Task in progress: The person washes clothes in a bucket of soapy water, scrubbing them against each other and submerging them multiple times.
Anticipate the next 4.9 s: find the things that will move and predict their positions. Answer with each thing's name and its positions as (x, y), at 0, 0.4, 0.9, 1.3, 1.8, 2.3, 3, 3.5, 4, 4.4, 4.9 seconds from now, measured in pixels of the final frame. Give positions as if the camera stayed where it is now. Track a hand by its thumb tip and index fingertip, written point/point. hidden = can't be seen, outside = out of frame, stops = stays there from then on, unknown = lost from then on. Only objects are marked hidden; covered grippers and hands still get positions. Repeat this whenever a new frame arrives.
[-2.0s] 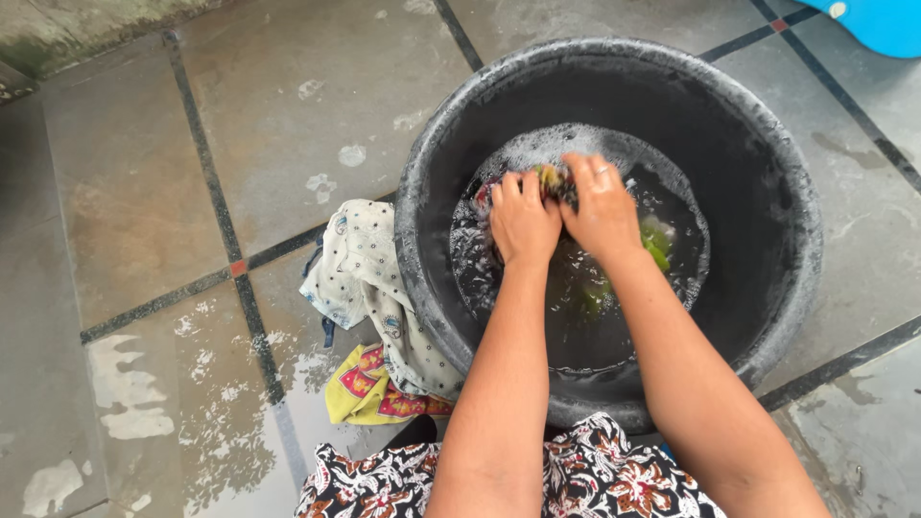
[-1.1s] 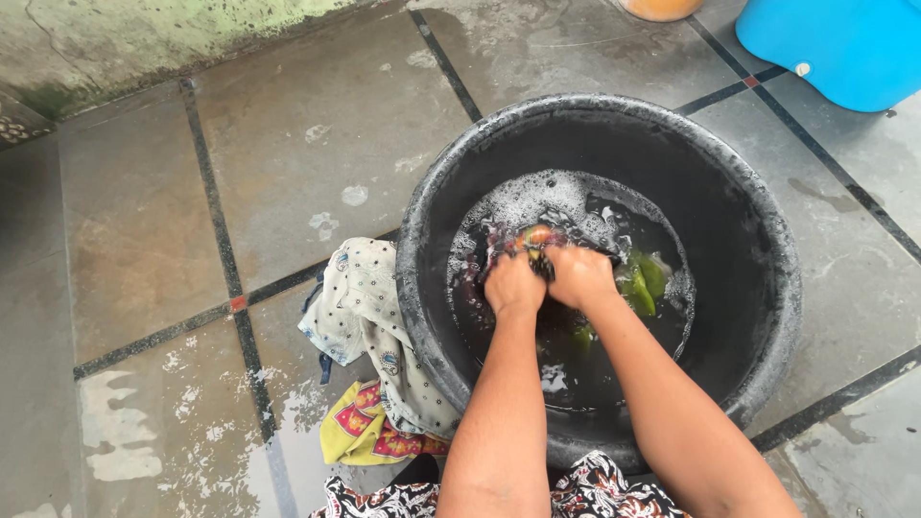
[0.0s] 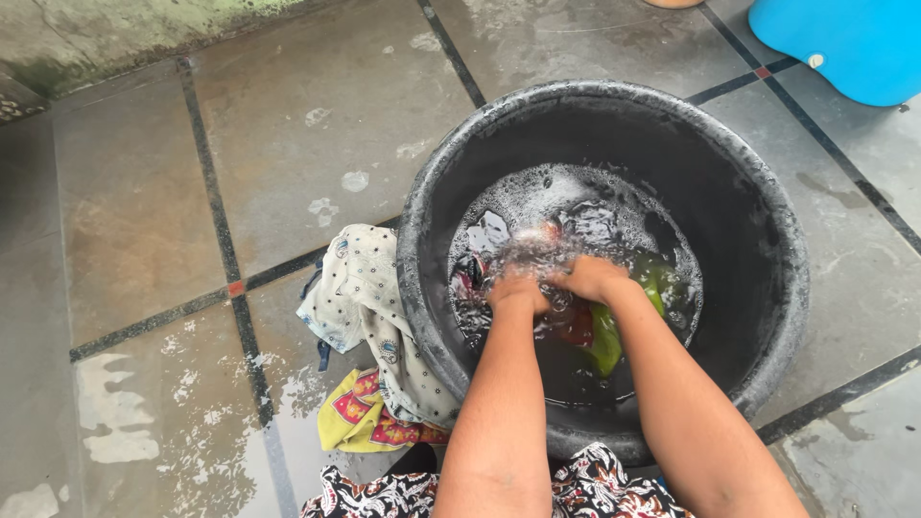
multicolored patterned cloth: (561, 288) (558, 281) (562, 314) (562, 253) (595, 229) (553, 248) (543, 248) (569, 235) (571, 259) (581, 275) (578, 283)
left hand: (546, 309)/(526, 260) (533, 263)/(522, 266) (555, 314)/(548, 272) (534, 237)/(528, 235) (545, 200)/(532, 186) (559, 261)/(540, 230) (534, 253)/(518, 257) (507, 209)/(495, 218) (553, 263)/(535, 243) (547, 328)/(537, 281) (546, 337)/(537, 343)
right hand: (550, 282)/(568, 269) (571, 276)/(590, 267) (562, 311)/(563, 293) (581, 234)/(601, 223) (644, 184)/(658, 187) (564, 279)/(567, 228) (566, 277)/(573, 252) (621, 212)/(634, 191) (576, 246)/(591, 193) (578, 315)/(584, 284) (578, 324)/(581, 318)

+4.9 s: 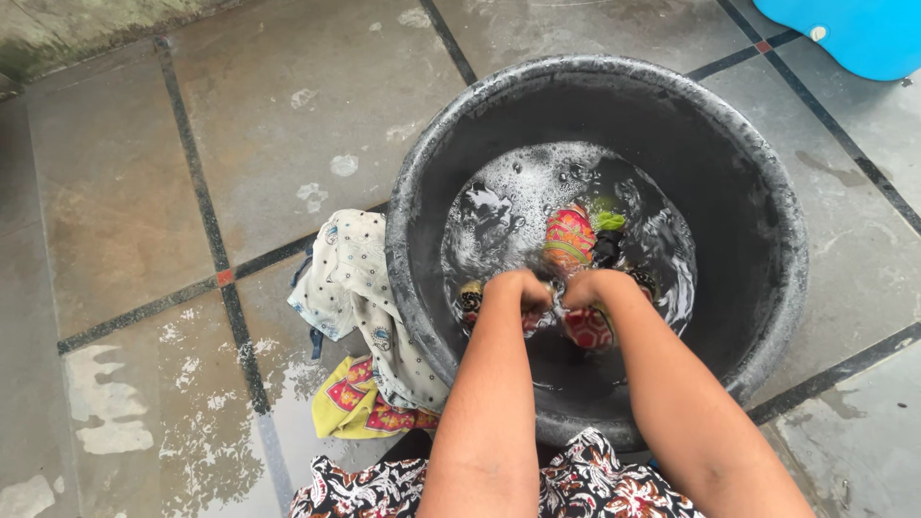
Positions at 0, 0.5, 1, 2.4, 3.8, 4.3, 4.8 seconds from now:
multicolored patterned cloth: (573, 266) (579, 220) (577, 217) (560, 235) (576, 274) stops
white dotted garment: (358, 289) (358, 289) (358, 289) (358, 289) (301, 311) (320, 301) (308, 291)
left hand: (540, 322)/(531, 328) (465, 197)/(465, 192) (518, 200)/(518, 188) (540, 269)/(519, 233) (308, 306)/(303, 296) (350, 296)/(337, 284) (279, 293)/(284, 310)
right hand: (573, 308)/(575, 302) (632, 188)/(633, 184) (582, 209)/(581, 214) (571, 275)/(571, 257) (342, 310)/(342, 299) (358, 309)/(361, 307) (330, 281)/(324, 282)

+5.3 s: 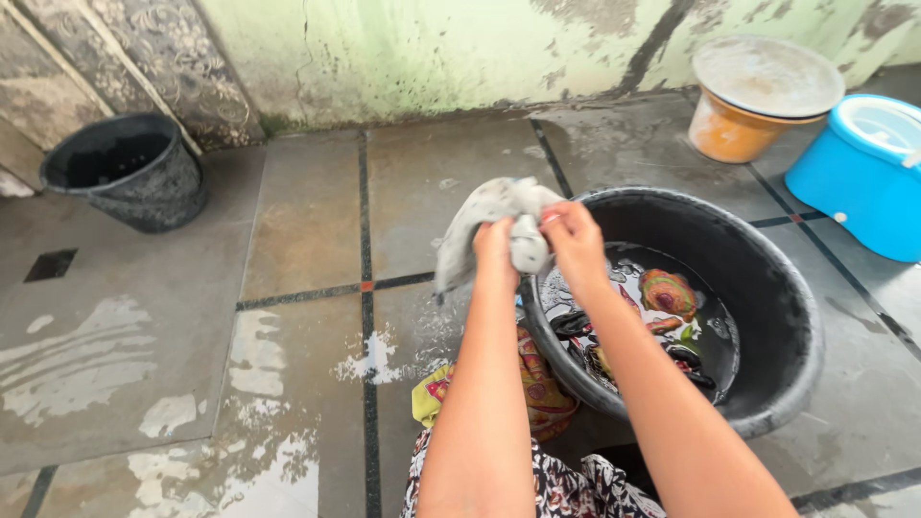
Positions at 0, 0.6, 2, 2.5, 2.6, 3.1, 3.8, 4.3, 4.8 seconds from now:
white dotted garment: (497, 223) (683, 269) (611, 297) (592, 315) (598, 314) (639, 278) (623, 312) (649, 270) (639, 263)
left hand: (508, 218)/(510, 208) (670, 260)/(687, 243) (623, 306)/(618, 288) (613, 321)/(605, 304) (609, 319)/(603, 307) (638, 269)/(629, 257) (613, 321)/(602, 307) (632, 236)/(625, 247) (645, 278)/(639, 252)
right hand: (544, 219)/(541, 213) (756, 228)/(712, 227) (619, 314)/(622, 287) (616, 330)/(618, 312) (621, 329)/(626, 311) (661, 265)/(667, 259) (631, 321)/(630, 320) (658, 235)/(663, 246) (654, 270)/(662, 250)

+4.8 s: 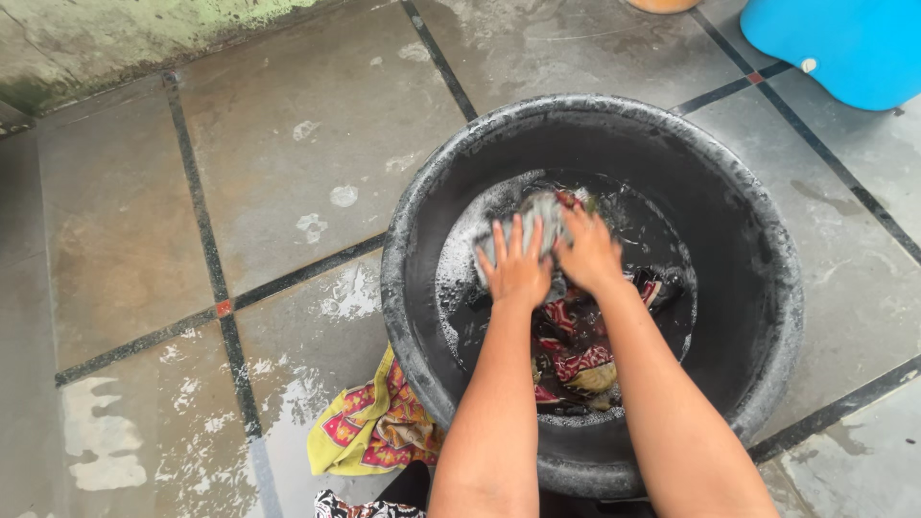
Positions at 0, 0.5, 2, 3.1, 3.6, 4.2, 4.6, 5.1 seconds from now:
multicolored patterned cloth: (576, 345) (576, 345) (542, 233) (549, 250) (585, 270) (577, 236) (563, 251) (571, 227)
white dotted garment: (535, 237) (530, 267) (464, 315) stops
left hand: (548, 250)/(536, 213) (522, 297)/(508, 275) (500, 216)/(491, 211) (583, 373)/(578, 368) (554, 239)/(555, 228) (552, 294)/(524, 237) (528, 315)/(518, 264) (506, 265)/(487, 249)
right hand: (559, 236)/(568, 204) (550, 295)/(552, 256) (588, 209)/(598, 195) (580, 256)/(596, 255) (615, 198)/(625, 205) (549, 289)/(568, 242) (561, 310)/(565, 265) (623, 222)/(633, 206)

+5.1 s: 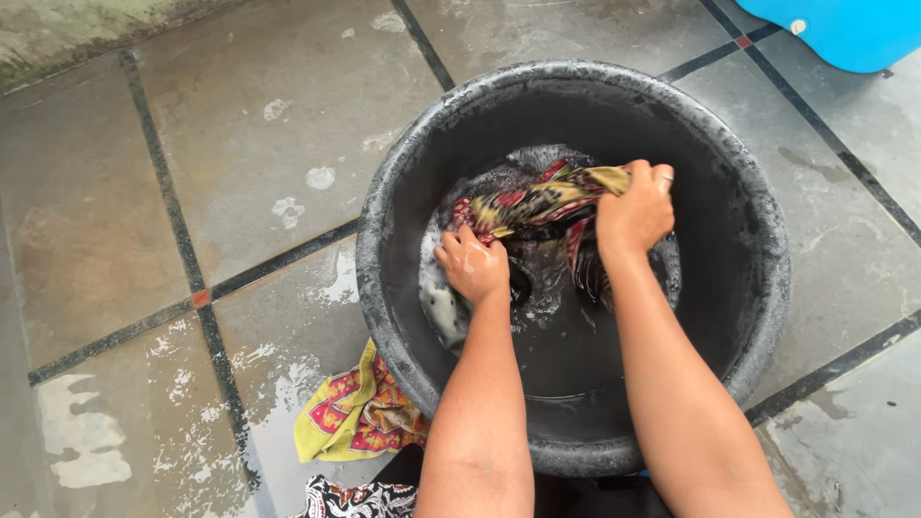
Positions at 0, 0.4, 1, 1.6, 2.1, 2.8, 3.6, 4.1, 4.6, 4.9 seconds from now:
multicolored patterned cloth: (547, 204) (546, 216) (543, 238) (476, 194) (518, 221) (524, 244) (492, 210) (519, 240) (510, 222) (531, 220)
white dotted garment: (443, 305) (443, 305) (443, 305) (443, 305) (443, 305) (443, 305) (443, 305) (474, 287) (496, 273) (485, 262)
left hand: (490, 245)/(470, 229) (529, 264)/(497, 216) (527, 305)/(505, 280) (512, 189)/(505, 195) (521, 220)/(496, 206) (494, 268)/(470, 249) (498, 227)/(447, 194) (528, 304)/(524, 250) (480, 236)/(473, 231) (438, 239)/(454, 224)
right hand: (611, 196)/(621, 179) (558, 243)/(560, 189) (531, 285)/(559, 296) (534, 181)/(569, 198) (525, 218)/(542, 218) (554, 263)/(555, 250) (546, 221)/(555, 191) (550, 291)/(557, 271) (607, 132)/(617, 140) (639, 128)/(637, 140)

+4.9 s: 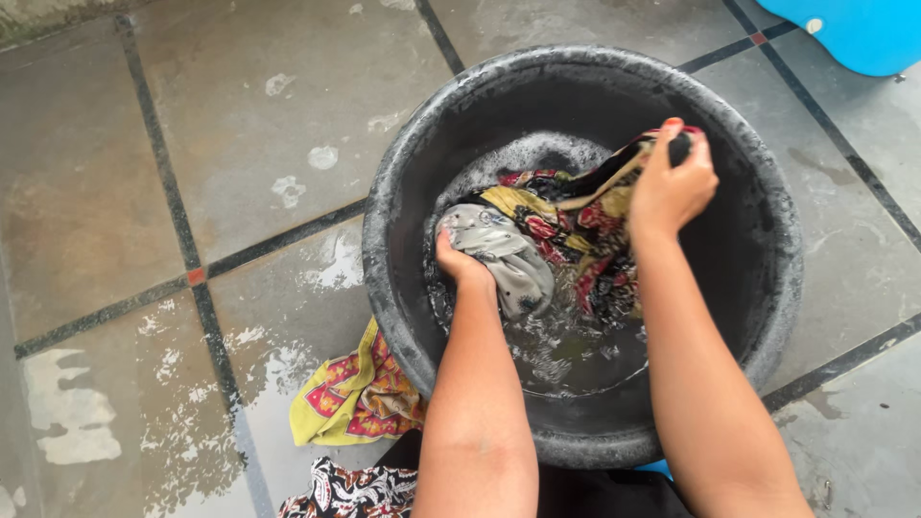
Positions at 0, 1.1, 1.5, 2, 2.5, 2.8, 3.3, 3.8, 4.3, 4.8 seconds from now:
multicolored patterned cloth: (590, 223) (601, 231) (607, 202) (619, 231) (625, 248) (619, 276) (619, 276) (611, 286) (559, 265) (582, 237)
white dotted garment: (501, 256) (533, 285) (540, 256) (530, 255) (529, 267) (533, 241) (550, 210) (540, 230) (539, 197) (499, 205)
left hand: (445, 228)/(462, 212) (521, 249)/(502, 228) (480, 232)/(463, 221) (496, 204)/(508, 209) (515, 275)/(506, 232) (503, 228)/(478, 220) (554, 290)/(532, 242) (579, 305)/(558, 309) (511, 191)/(523, 197) (516, 248)/(484, 215)
right hand: (674, 121)/(669, 134) (559, 257)/(566, 239) (630, 211)/(633, 199) (533, 282)/(519, 211) (553, 283)/(554, 275) (554, 209)/(568, 194) (580, 205)/(595, 176) (559, 226)/(562, 183) (581, 177)/(588, 161) (539, 259)/(571, 198)

